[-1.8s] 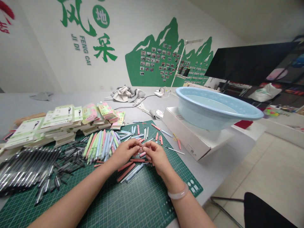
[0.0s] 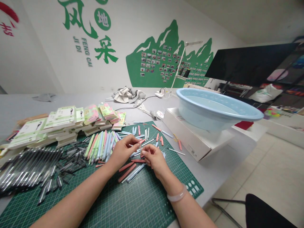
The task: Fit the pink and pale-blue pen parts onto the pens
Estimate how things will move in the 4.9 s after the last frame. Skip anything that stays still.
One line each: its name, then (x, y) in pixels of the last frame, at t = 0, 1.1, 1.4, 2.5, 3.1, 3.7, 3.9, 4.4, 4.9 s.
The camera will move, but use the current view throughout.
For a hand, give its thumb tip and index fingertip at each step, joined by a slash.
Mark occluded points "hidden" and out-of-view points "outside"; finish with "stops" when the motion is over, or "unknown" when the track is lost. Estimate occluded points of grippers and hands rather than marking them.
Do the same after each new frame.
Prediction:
pink pen grip section: (143, 154) (142, 141) (141, 143) (140, 135) (142, 135) (138, 138) (138, 138) (142, 136) (149, 132)
thin pen refill: hidden hidden hidden hidden hidden (131, 119) (135, 123) (141, 127) (149, 124)
left hand: (140, 144)/(139, 145) (135, 138)/(134, 136) (138, 143)/(139, 140) (136, 133)/(140, 127) (122, 156)/(123, 158) (135, 120)/(134, 121) (137, 127)/(136, 128) (131, 136)/(133, 135) (138, 156)/(139, 157)
right hand: (142, 151)/(143, 152) (145, 136)/(146, 135) (143, 138)/(144, 137) (141, 138)/(138, 136) (144, 137)/(141, 135) (139, 140)/(138, 136) (139, 140)/(138, 136) (143, 138)/(141, 135) (150, 134)/(149, 132)

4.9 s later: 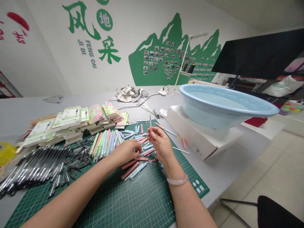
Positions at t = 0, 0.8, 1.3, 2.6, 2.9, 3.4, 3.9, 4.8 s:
pink pen grip section: (151, 130) (143, 132) (143, 134) (137, 146) (136, 148) (136, 147) (136, 149) (131, 139)
pink pen barrel: (141, 159) (132, 113) (141, 126) (131, 133) (133, 137) (132, 134) (132, 136) (124, 133)
thin pen refill: (151, 122) (142, 126) hidden hidden hidden hidden hidden hidden
left hand: (140, 154)/(142, 155) (134, 113)/(135, 113) (141, 125)/(141, 126) (133, 133)/(133, 128) (135, 133)/(133, 128) (135, 133)/(136, 127) (134, 134)/(137, 132) (124, 129)/(126, 128)
right hand: (152, 132)/(151, 130) (146, 136)/(145, 133) (144, 137)/(142, 134) (138, 138)/(132, 144) (137, 139)/(132, 144) (138, 139)/(134, 144) (136, 140)/(131, 142) (134, 145)/(132, 141)

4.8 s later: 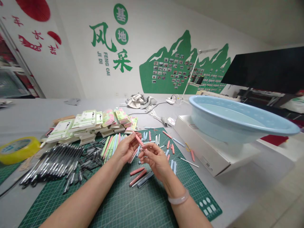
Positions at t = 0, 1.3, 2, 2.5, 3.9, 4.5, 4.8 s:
short pink pen grip section: hidden (161, 147) (168, 143) (167, 145) (174, 143) (161, 144) (164, 144)
left hand: (135, 134)/(137, 134) (120, 135)/(121, 135) (141, 139)/(144, 139) (151, 145)/(148, 146) (163, 169)/(162, 168) (153, 145)/(154, 145) (152, 146)/(153, 146)
right hand: (146, 151)/(144, 147) (161, 143)/(161, 142) (168, 141)/(168, 140) (167, 141)/(166, 140) (175, 139)/(174, 139) (156, 146)/(156, 146) (163, 141)/(164, 143)

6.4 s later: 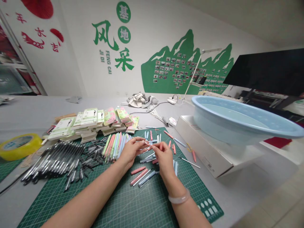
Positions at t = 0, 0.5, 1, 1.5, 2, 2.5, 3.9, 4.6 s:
short pink pen grip section: (153, 146) (152, 148) (151, 147) (149, 147) (149, 147) (149, 147) (155, 148) (160, 147)
left hand: (145, 141)/(145, 140) (148, 144)/(147, 142) (146, 144)/(145, 143) (143, 140)/(141, 138) (147, 143)/(148, 141) (147, 144)/(147, 143) (151, 150)/(152, 147) (150, 147)/(149, 147)
right hand: (153, 145)/(157, 151) (152, 146)/(156, 151) (151, 147)/(151, 145) (148, 150)/(144, 145) (148, 150)/(145, 146) (148, 151)/(149, 148) (152, 148)/(148, 147) (156, 146)/(152, 145)

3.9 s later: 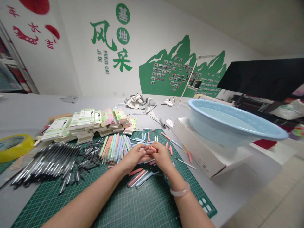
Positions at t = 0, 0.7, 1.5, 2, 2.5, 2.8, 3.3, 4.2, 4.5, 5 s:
short pink pen grip section: (152, 149) (158, 148) (159, 148) (158, 149) (160, 146) (151, 146) (146, 150) (159, 140) (162, 140) (165, 139)
left hand: (149, 151)/(150, 148) (148, 148)/(147, 148) (148, 147)/(147, 149) (149, 148)/(147, 149) (149, 152)/(149, 150) (145, 143)/(145, 138) (144, 142)/(144, 141) (140, 141)/(142, 139) (133, 147)/(134, 149) (152, 148)/(151, 147)
right hand: (150, 149)/(146, 149) (154, 147)/(150, 146) (155, 147)/(151, 146) (151, 149)/(148, 148) (153, 147)/(152, 148) (150, 147)/(147, 148) (145, 153)/(142, 148) (158, 145)/(156, 140) (164, 142)/(162, 139) (165, 142)/(164, 139)

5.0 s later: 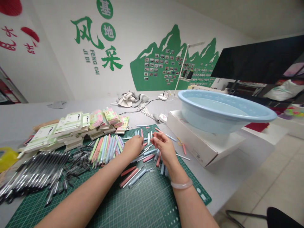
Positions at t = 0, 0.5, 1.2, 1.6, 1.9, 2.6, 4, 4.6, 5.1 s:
short pink pen grip section: (154, 135) (156, 135) (158, 135) (154, 137) (148, 139) (147, 139) (144, 142) (145, 143) (155, 140)
thin pen refill: hidden hidden hidden (138, 128) (140, 124) (145, 133) (143, 136) (143, 137) (155, 133)
left hand: (144, 145)/(143, 145) (132, 144)/(133, 145) (136, 149)/(135, 148) (139, 138)/(138, 139) (144, 129)/(143, 127) (147, 130)/(148, 133) (144, 132)/(143, 136) (145, 132)/(143, 138) (140, 134)/(140, 135)
right hand: (154, 138)/(154, 134) (155, 137)/(155, 134) (158, 136)/(157, 133) (155, 138)/(154, 135) (148, 142)/(148, 139) (147, 142)/(146, 139) (143, 146)/(143, 141) (145, 144)/(143, 142) (156, 135)/(153, 138)

